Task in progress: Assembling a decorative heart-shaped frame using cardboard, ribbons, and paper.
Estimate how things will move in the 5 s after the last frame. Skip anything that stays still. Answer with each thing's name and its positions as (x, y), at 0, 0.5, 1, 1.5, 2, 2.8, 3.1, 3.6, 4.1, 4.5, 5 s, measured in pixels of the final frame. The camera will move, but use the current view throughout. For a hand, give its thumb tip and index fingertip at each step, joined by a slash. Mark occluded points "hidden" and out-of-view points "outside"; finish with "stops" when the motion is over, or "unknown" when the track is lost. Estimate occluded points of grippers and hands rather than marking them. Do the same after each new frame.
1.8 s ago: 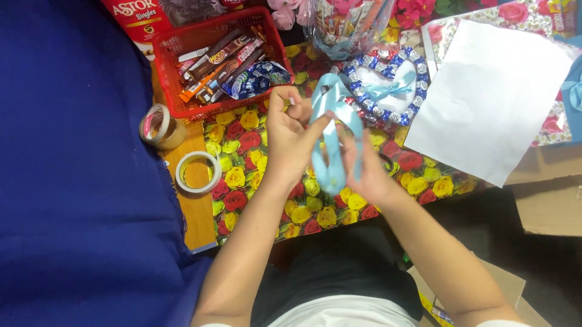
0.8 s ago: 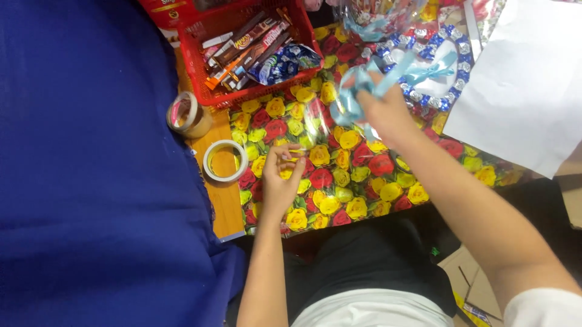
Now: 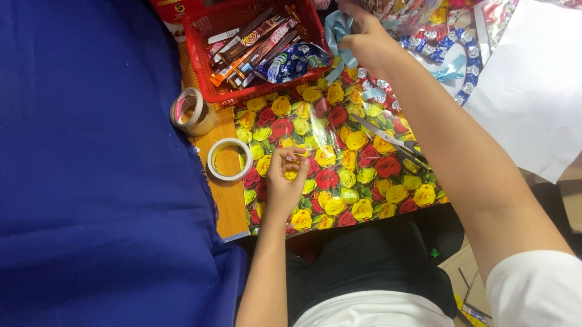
light blue ribbon: (340, 41) (345, 55) stops
floral paper sheet with white back: (532, 86) (532, 86) (532, 86) (532, 86) (532, 86) (532, 86) (532, 86) (532, 86) outside (555, 87) outside
pink rose paper sheet: (509, 17) (509, 17) (509, 17) (509, 17) (509, 17) (509, 17) (509, 17) (509, 17) (518, 57) (548, 10) (443, 40)
left hand: (306, 160)/(297, 161) (283, 153)/(279, 152) (297, 155)/(286, 154) (281, 154)/(274, 156) (275, 154)/(270, 155) (286, 157)/(279, 159) (289, 158)/(281, 160) (291, 161)/(285, 160) (292, 161)/(285, 158) (296, 160)/(289, 157) (318, 151)/(308, 139)
right hand: (340, 45)/(340, 3) (362, 87)/(348, 84) (324, 97)/(317, 90) (322, 152)/(317, 129) (301, 247)/(294, 206) (320, 264)/(305, 243) (372, 223)/(364, 217) (549, 104)/outside outside outside outside

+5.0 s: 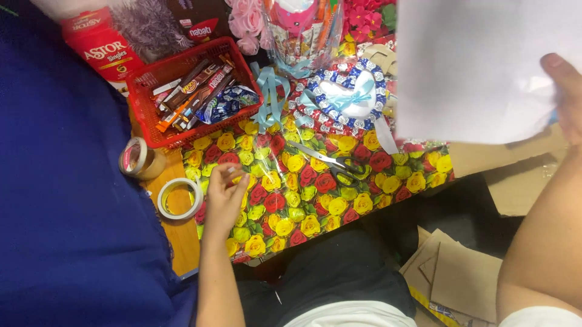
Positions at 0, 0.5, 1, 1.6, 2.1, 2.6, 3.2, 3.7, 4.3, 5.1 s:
floral paper sheet with white back: (482, 64) (275, 172) (280, 184) (278, 186) (279, 185) (280, 183) (280, 182) (281, 183) (279, 183) (243, 168)
pink rose paper sheet: (343, 72) (254, 108) (240, 129) (237, 131) (236, 131) (223, 137) stops
stack of cardboard heart frames: (382, 59) (382, 59) (382, 59) (388, 78) (434, 51) (426, 67) (398, 59) (396, 61) (420, 56) (292, 156)
left hand: (246, 178)/(238, 168) (264, 178)/(214, 162) (260, 185)/(220, 172) (252, 187)/(216, 175) (248, 185)/(216, 177) (244, 186)/(226, 185) (244, 187)/(226, 182) (245, 188)/(227, 183) (230, 191)/(213, 192) (270, 187)/(254, 174)
right hand: (546, 58)/(547, 67) (317, 173)/(316, 157) (420, 94)/(442, 86) (415, 86)/(442, 65) (478, 44)/(476, 36) (475, 53)/(474, 71) (419, 66)/(433, 62) (408, 71)/(437, 61) (460, 34)/(476, 34) (333, 131)/(326, 143)

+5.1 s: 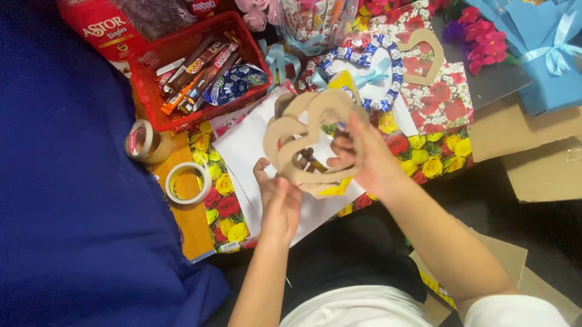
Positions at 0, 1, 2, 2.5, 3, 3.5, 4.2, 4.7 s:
floral paper sheet with white back: (255, 154) (255, 154) (255, 154) (288, 159) (289, 162) (343, 90) (449, 58) (451, 76)
stack of cardboard heart frames: (314, 141) (284, 170) (269, 177) (196, 181) (182, 185) (179, 187) (180, 187) (208, 179)
small plain cardboard heart frame: (421, 56) (424, 61) (272, 186) hidden hidden hidden hidden hidden
left hand: (284, 174)/(265, 161) (242, 171)/(264, 191) (230, 180)/(257, 200) (164, 206)/(187, 209) (156, 211)/(179, 219) (150, 219)/(179, 230) (157, 218)/(184, 227) (209, 195)/(201, 201)
right hand: (353, 113)/(343, 126) (441, 58)/(448, 44) (302, 188)/(304, 160) (292, 222)/(283, 186) (312, 226)/(293, 199) (409, 127)/(402, 141) (510, 67)/(493, 49) (491, 97)/(477, 75)

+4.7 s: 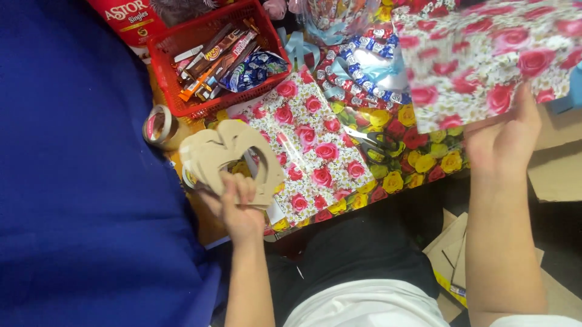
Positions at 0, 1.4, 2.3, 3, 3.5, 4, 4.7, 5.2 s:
floral paper sheet with white back: (486, 64) (291, 149) (362, 99) (493, 67) (480, 65) (484, 75) stops
pink rose paper sheet: (305, 145) (305, 145) hidden (441, 116) (436, 123) hidden hidden hidden
stack of cardboard heart frames: (231, 163) (217, 163) (240, 160) (262, 162) stops
blue candy heart with bow: (377, 68) (377, 68) (377, 68) (377, 68) (377, 68) (394, 65) (432, 19) (447, 41)
left hand: (231, 179)/(223, 186) (219, 181)/(213, 195) (205, 180)/(225, 201) (227, 173)/(246, 200) (230, 170)/(250, 197) stops
right hand: (527, 87)/(512, 65) (322, 157)/(334, 126) (420, 93)/(426, 65) (540, 34)/(560, 16) (503, 22)/(514, 0) (419, 74)/(437, 57) (476, 6)/outside (478, 46)/(491, 38)

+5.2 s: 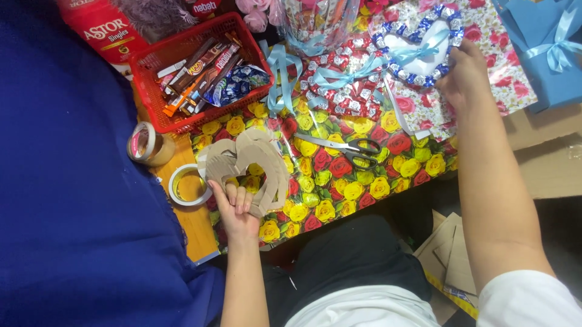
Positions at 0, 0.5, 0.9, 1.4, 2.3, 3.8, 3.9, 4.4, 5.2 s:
stack of cardboard heart frames: (246, 171) (247, 171) (258, 170) (274, 168) (276, 191) (321, 149) (319, 149) (327, 144) (310, 155)
left hand: (211, 184)/(232, 208) (213, 183)/(233, 207) (215, 187)/(243, 207) (227, 175)/(235, 181) (228, 180)/(236, 182) (242, 173)/(227, 168) (242, 171)/(227, 169) (224, 173)/(213, 169) (183, 198)/(154, 216)
right hand: (449, 51)/(462, 43) (455, 38)/(464, 30) (352, 124)/(342, 122) (294, 183)/(297, 152) (303, 178)/(302, 165) (335, 140)/(332, 141) (334, 142)/(329, 143) (346, 137)/(343, 141) (326, 142)/(326, 138)

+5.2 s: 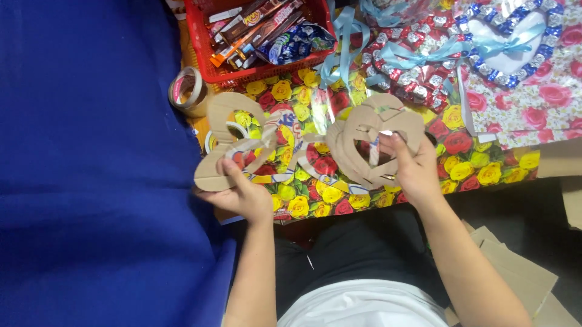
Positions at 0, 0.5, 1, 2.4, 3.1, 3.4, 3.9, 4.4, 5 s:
stack of cardboard heart frames: (375, 141) (410, 108) (332, 155) (355, 164) (327, 171) (330, 166) (419, 10) outside outside
left hand: (229, 160)/(197, 172) (238, 156)/(215, 155) (286, 149)/(269, 154) (325, 152)/(328, 155) (321, 169)/(278, 167) (321, 170)/(292, 154) (326, 164)/(297, 159) (318, 162)/(296, 157) (317, 163)/(296, 158)
right hand: (393, 130)/(392, 126) (438, 105)/(434, 99) (366, 147)/(361, 144) (381, 161)/(390, 134) (352, 182)/(346, 172) (356, 181)/(350, 171) (400, 59)/(402, 69) (347, 0)/(348, 8) (337, 4)/(337, 10)

